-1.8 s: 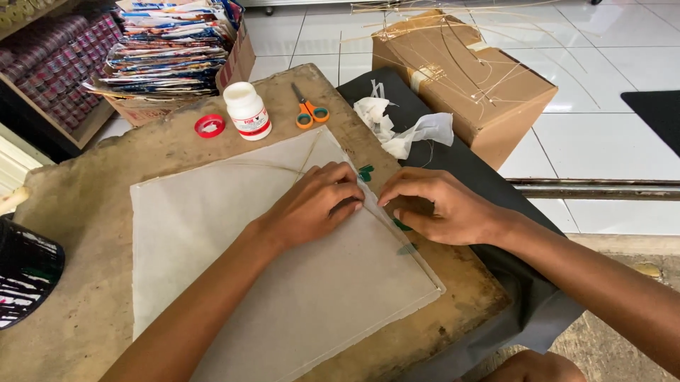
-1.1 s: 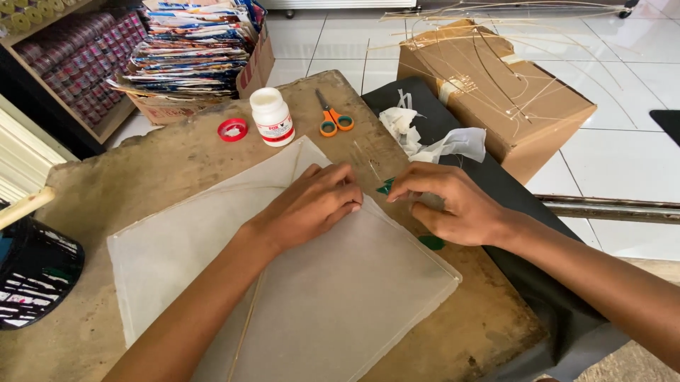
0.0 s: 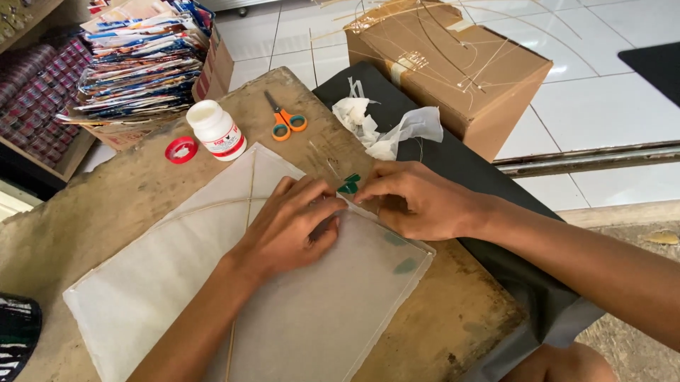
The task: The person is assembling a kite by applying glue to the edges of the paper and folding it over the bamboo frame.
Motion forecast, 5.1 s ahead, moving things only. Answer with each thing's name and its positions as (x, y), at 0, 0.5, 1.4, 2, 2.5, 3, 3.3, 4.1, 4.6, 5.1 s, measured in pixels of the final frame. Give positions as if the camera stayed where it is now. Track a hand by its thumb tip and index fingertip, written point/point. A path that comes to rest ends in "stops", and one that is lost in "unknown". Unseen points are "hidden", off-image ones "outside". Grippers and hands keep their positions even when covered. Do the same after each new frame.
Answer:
white paper kite with bamboo frame: (237, 292) (237, 291) (237, 295) (237, 294) (237, 295) (237, 296) (237, 297) (237, 296) (239, 299) (241, 276)
left hand: (338, 221)/(340, 215) (329, 221)/(342, 213) (325, 221)/(342, 213) (322, 221)/(343, 212) (323, 225)/(340, 212) (323, 225)/(341, 210) (324, 224)/(338, 214) (322, 224)/(339, 212) (316, 216)/(330, 201) (232, 154)/(171, 120)
right hand: (379, 208)/(359, 205) (385, 214)/(349, 212) (403, 223)/(370, 232) (424, 227)/(405, 243) (399, 229)/(351, 214) (391, 232)/(357, 222) (414, 239)/(376, 231) (438, 256)/(409, 255) (396, 203)/(366, 203) (225, 147)/(211, 114)

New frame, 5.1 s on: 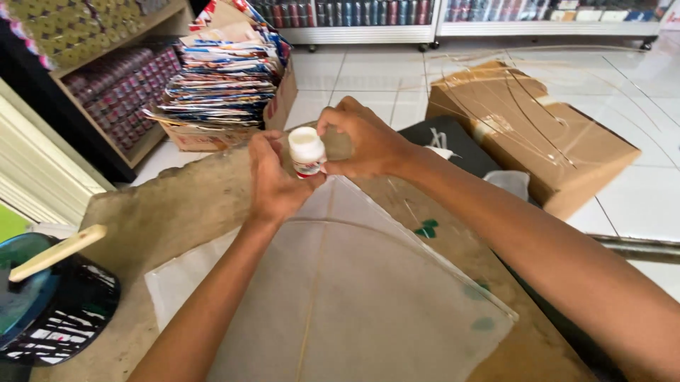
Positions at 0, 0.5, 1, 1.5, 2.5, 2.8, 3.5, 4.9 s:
white paper kite with bamboo frame: (311, 297) (311, 297) (311, 297) (311, 297) (311, 297) (311, 297) (307, 326) (317, 315)
left hand: (325, 175)/(280, 136) (317, 171)/(280, 134) (316, 171)/(283, 136) (316, 170)/(282, 137) (318, 177)/(309, 154) (364, 212)/(367, 204) (446, 271)/(449, 265) (460, 292)/(468, 286)
right hand: (325, 169)/(320, 137) (304, 164)/(302, 145) (302, 165)/(302, 148) (302, 163)/(305, 150) (338, 170)/(328, 136) (386, 200)/(380, 172) (485, 259)/(462, 245) (536, 295)/(489, 303)

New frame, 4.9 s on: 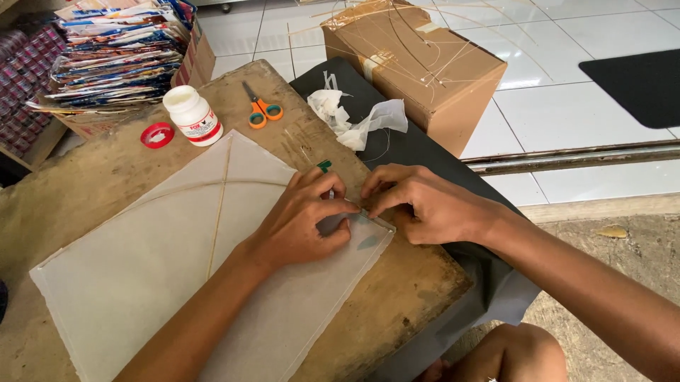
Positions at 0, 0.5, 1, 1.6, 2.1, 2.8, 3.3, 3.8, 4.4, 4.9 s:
white paper kite with bamboo frame: (210, 271) (210, 271) (209, 272) (210, 274) (210, 272) (212, 274) (213, 278) (213, 269) (216, 261) (224, 278)
left hand: (346, 221)/(354, 215) (347, 224)/(352, 216) (347, 224)/(350, 219) (345, 223)/(349, 220) (345, 223)/(350, 219) (344, 224)/(349, 220) (338, 226)/(343, 223) (261, 195)/(265, 193) (257, 185)/(256, 193) (252, 196)/(244, 203)
right hand: (402, 209)/(364, 225) (404, 225)/(362, 222) (409, 238)/(375, 236) (415, 247)/(403, 253) (415, 243)/(386, 241) (407, 236)/(399, 240) (403, 229)/(360, 218) (375, 220)/(346, 205) (329, 196)/(309, 184) (307, 184)/(288, 171)

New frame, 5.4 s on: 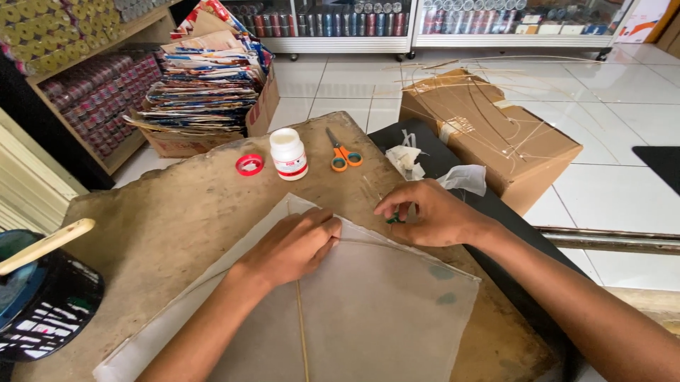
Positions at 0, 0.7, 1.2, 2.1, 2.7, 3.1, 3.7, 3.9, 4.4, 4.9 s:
white paper kite with bamboo frame: (301, 316) (295, 322) (288, 337) (281, 331) stops
left hand: (329, 238)/(324, 248) (321, 243)/(314, 252) (295, 252)/(283, 261) (286, 230)/(278, 230) (323, 215)/(326, 213) (321, 213)/(326, 210) (324, 215)/(325, 214) (324, 216)/(327, 216) (324, 217)/(327, 217) (327, 213)/(330, 212)
right hand: (393, 229)/(379, 216) (406, 241)/(382, 224) (397, 234)/(376, 208) (358, 210)/(344, 189) (354, 216)/(333, 184) (358, 207)/(338, 179) (357, 209)/(340, 179) (358, 211)/(336, 183) (354, 213)/(333, 188) (352, 212)/(335, 190)

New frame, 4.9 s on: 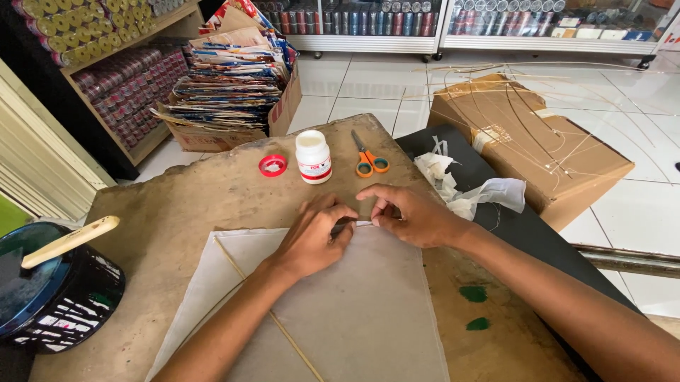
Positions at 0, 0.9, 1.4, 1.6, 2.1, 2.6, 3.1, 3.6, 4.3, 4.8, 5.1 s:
left hand: (352, 223)/(355, 222) (358, 223)/(357, 224) (359, 227)/(356, 225) (359, 228)/(356, 227) (359, 227)/(358, 225) (361, 231)/(360, 225) (376, 227)/(375, 227) (374, 224)/(375, 226) (374, 224)/(374, 226) (377, 229)/(374, 233) (376, 229)/(375, 233)
right hand: (378, 223)/(360, 198) (382, 215)/(360, 190) (411, 216)/(379, 185) (408, 221)/(377, 190) (411, 218)/(380, 194) (407, 224)/(381, 196) (408, 225)/(380, 203) (407, 226)/(382, 203) (401, 226)/(379, 207) (407, 228)/(381, 214) (415, 219)/(384, 200)

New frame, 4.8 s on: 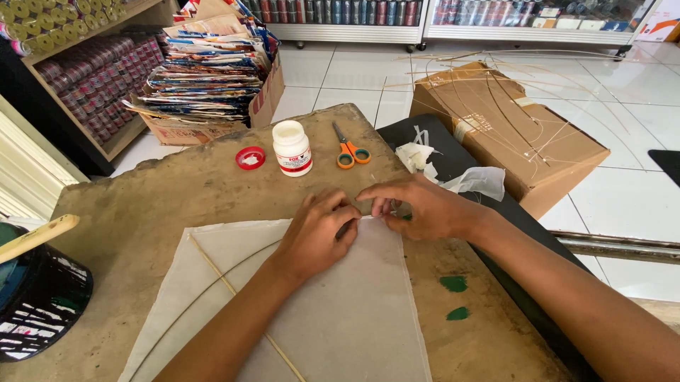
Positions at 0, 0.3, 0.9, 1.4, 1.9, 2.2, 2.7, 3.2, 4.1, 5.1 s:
right hand: (388, 220)/(361, 206) (395, 210)/(364, 192) (399, 212)/(362, 191) (400, 213)/(362, 195) (393, 216)/(356, 197) (391, 220)/(354, 197) (391, 222)/(347, 185) (400, 217)/(361, 178) (407, 220)/(360, 188) (400, 223)/(356, 189)

